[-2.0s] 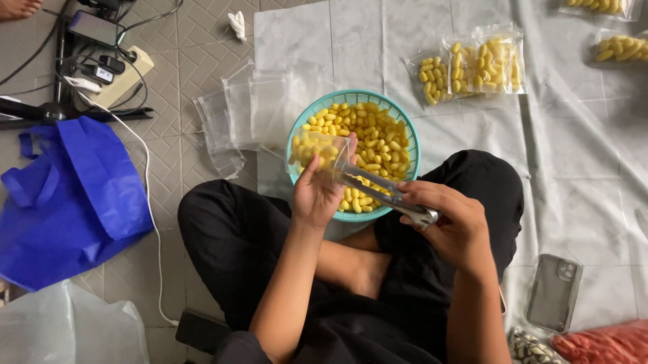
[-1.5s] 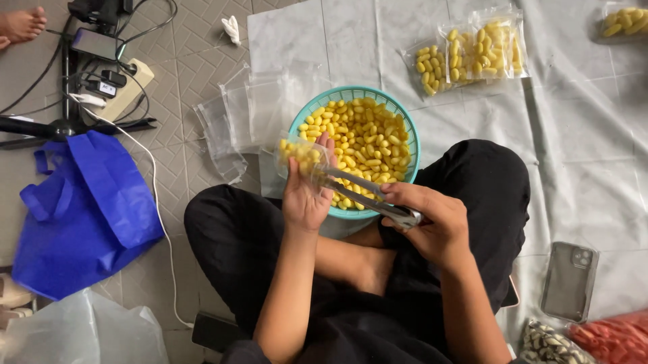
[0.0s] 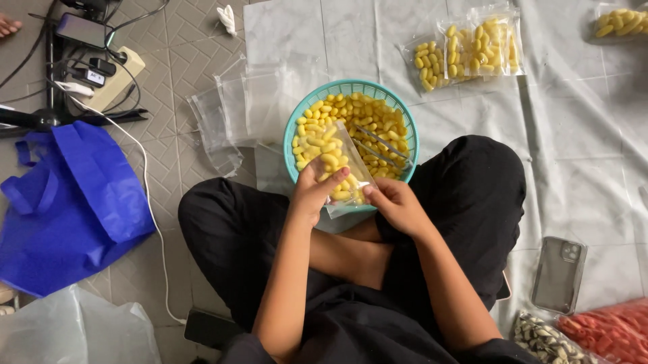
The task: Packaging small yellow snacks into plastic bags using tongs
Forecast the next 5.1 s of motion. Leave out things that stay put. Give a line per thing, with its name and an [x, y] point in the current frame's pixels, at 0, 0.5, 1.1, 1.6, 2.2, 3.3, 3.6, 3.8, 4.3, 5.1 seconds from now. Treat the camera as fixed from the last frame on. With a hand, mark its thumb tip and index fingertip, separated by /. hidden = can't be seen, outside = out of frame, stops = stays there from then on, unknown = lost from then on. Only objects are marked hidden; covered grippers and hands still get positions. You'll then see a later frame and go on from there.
clear bag of yellow snacks: [333, 167] [369, 144] [377, 141] [369, 134] [367, 136] [334, 170] [339, 171] stops
left hand: [350, 167]/[338, 156] [364, 187]/[360, 167] [371, 186]/[366, 161] [372, 183]/[368, 163] [365, 178]/[354, 159] [337, 163]/[333, 162] [330, 155]/[325, 153] [332, 157]/[329, 155] [324, 154]/[327, 159] [325, 148]/[324, 155]
right hand: [363, 191]/[364, 202] [383, 174]/[387, 187] [378, 179]/[380, 188] [372, 175]/[372, 187] [374, 168]/[374, 192] [357, 184]/[357, 194] [365, 179]/[369, 196] [361, 181]/[365, 197] [366, 180]/[362, 192] [366, 180]/[362, 188]

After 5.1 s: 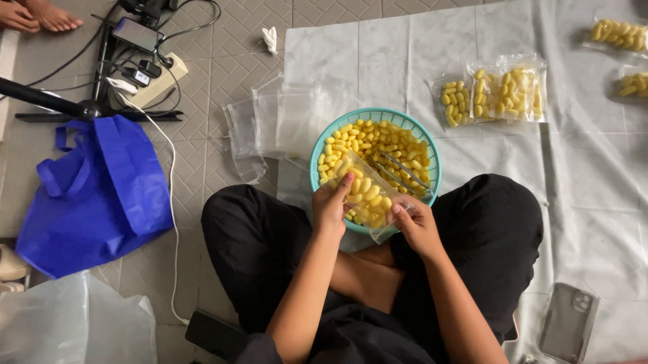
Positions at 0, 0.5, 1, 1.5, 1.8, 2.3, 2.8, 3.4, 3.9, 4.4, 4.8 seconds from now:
clear bag of yellow snacks: [366, 196] [378, 188] [385, 179] [458, 77] [452, 101] [451, 107] stops
small clear plastic bag: hidden hidden hidden hidden hidden hidden [312, 139] [327, 170] [383, 166] [362, 176] [354, 178]
left hand: [352, 169]/[349, 175] [344, 172]/[341, 172] [394, 212]/[386, 201] [313, 175]/[273, 156] [303, 174]/[275, 166] [294, 156]/[271, 136] [303, 163]/[298, 167] [339, 184]/[333, 183] [368, 196]/[364, 195] [378, 198]/[374, 198] [370, 199]/[367, 203]
right hand: [389, 204]/[384, 211] [404, 195]/[402, 201] [427, 199]/[419, 166] [470, 105]/[466, 118] [459, 116]/[466, 117] [460, 155]/[456, 152] [452, 161]/[446, 156] [374, 194]/[381, 170] [374, 211]/[380, 182] [370, 211]/[376, 184] [382, 191]/[392, 186]

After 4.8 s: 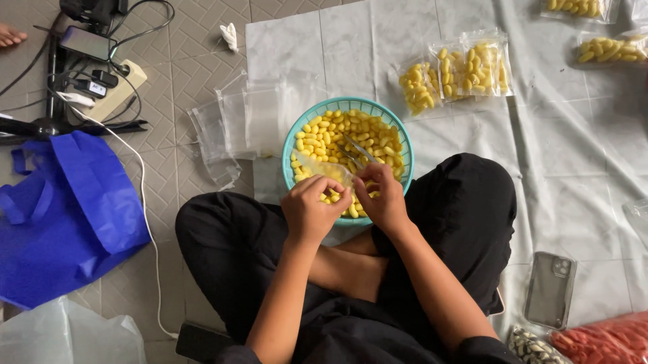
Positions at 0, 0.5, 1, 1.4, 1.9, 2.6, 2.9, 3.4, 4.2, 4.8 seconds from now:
small clear plastic bag: [326, 170] [356, 177] [341, 195] [345, 208] [348, 201] [348, 198] [363, 177] [361, 167] stops
left hand: [343, 190]/[339, 194] [359, 203]/[366, 144] [358, 219]/[353, 167] [340, 241]/[360, 194] [339, 236]/[352, 211] [336, 215]/[342, 223] [306, 174]/[320, 171] [331, 185]/[323, 169] [333, 183]/[334, 181] [324, 178]/[323, 167]
right hand: [357, 180]/[366, 174] [372, 175]/[380, 170] [365, 194]/[342, 192] [379, 188]/[356, 177] [386, 180]/[366, 174] [386, 164]/[366, 166] [413, 150]/[392, 152] [408, 152]/[392, 144] [409, 152]/[388, 146] [398, 157]/[395, 138]

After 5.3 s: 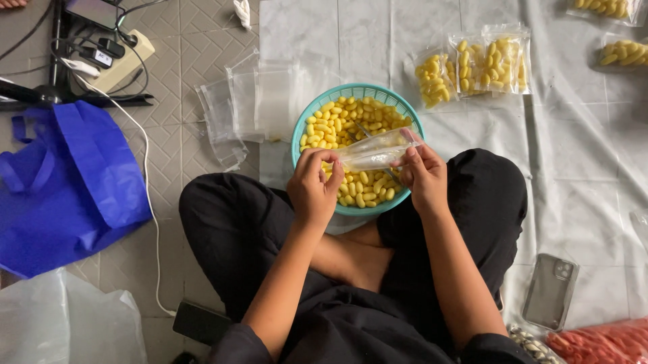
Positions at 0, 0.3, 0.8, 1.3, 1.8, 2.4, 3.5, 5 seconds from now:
metal tongs: [393, 174] [393, 174] [393, 174] [393, 174] [393, 174] [393, 174] [378, 155] [363, 133]
small clear plastic bag: [377, 151] [375, 152] [377, 152] [363, 152] [378, 149] [375, 147] [329, 196] [316, 160]
left hand: [337, 160]/[336, 161] [333, 167]/[330, 168] [335, 169]/[334, 161] [313, 156]/[323, 149] [335, 165]/[336, 151] [328, 160]/[332, 147] [355, 194]/[334, 149] [339, 162]/[312, 138]
right hand: [412, 148]/[410, 129] [412, 147]/[411, 129] [414, 152]/[415, 133] [398, 163]/[400, 138] [417, 150]/[413, 131] [416, 150]/[412, 130] [393, 158]/[396, 148] [384, 153]/[386, 135]

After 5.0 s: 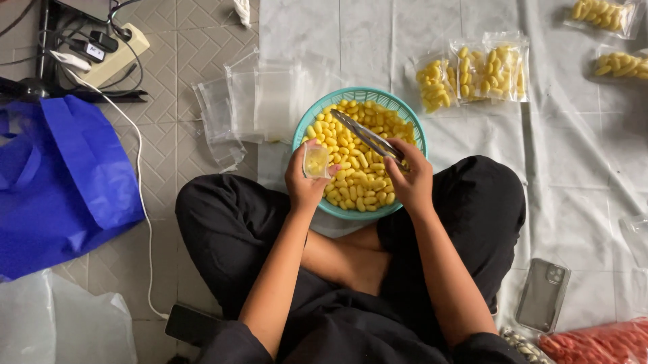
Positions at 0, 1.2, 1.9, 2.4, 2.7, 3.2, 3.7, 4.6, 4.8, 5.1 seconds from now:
metal tongs: [369, 138] [390, 147] [369, 161] [380, 148] [382, 147] [380, 159] [376, 161] [398, 145] [385, 156] [382, 150]
right hand: [386, 157]/[388, 139] [393, 165]/[402, 146] [388, 183]/[389, 161] [381, 161]/[395, 152] [385, 163]/[397, 150] [396, 179]/[400, 157] [395, 180]/[397, 156] [409, 166]/[417, 144] [393, 174]/[401, 156] [389, 165]/[397, 150]

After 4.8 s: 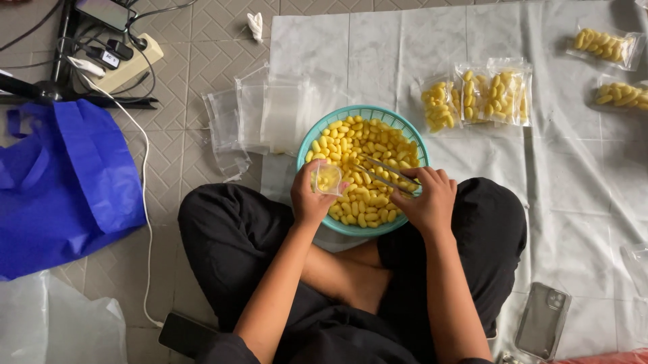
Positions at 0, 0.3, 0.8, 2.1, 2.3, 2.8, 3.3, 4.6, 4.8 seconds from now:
metal tongs: [389, 174] [386, 168] [383, 176] [386, 163] [381, 169] [388, 161] [370, 166] [382, 173] [387, 167]
right hand: [396, 192]/[405, 175] [393, 183]/[400, 168] [400, 196]/[402, 174] [399, 181]/[405, 167] [385, 182]/[395, 166] [397, 179]/[406, 166] [380, 182]/[388, 169] [398, 190]/[400, 172] [394, 182]/[404, 166]

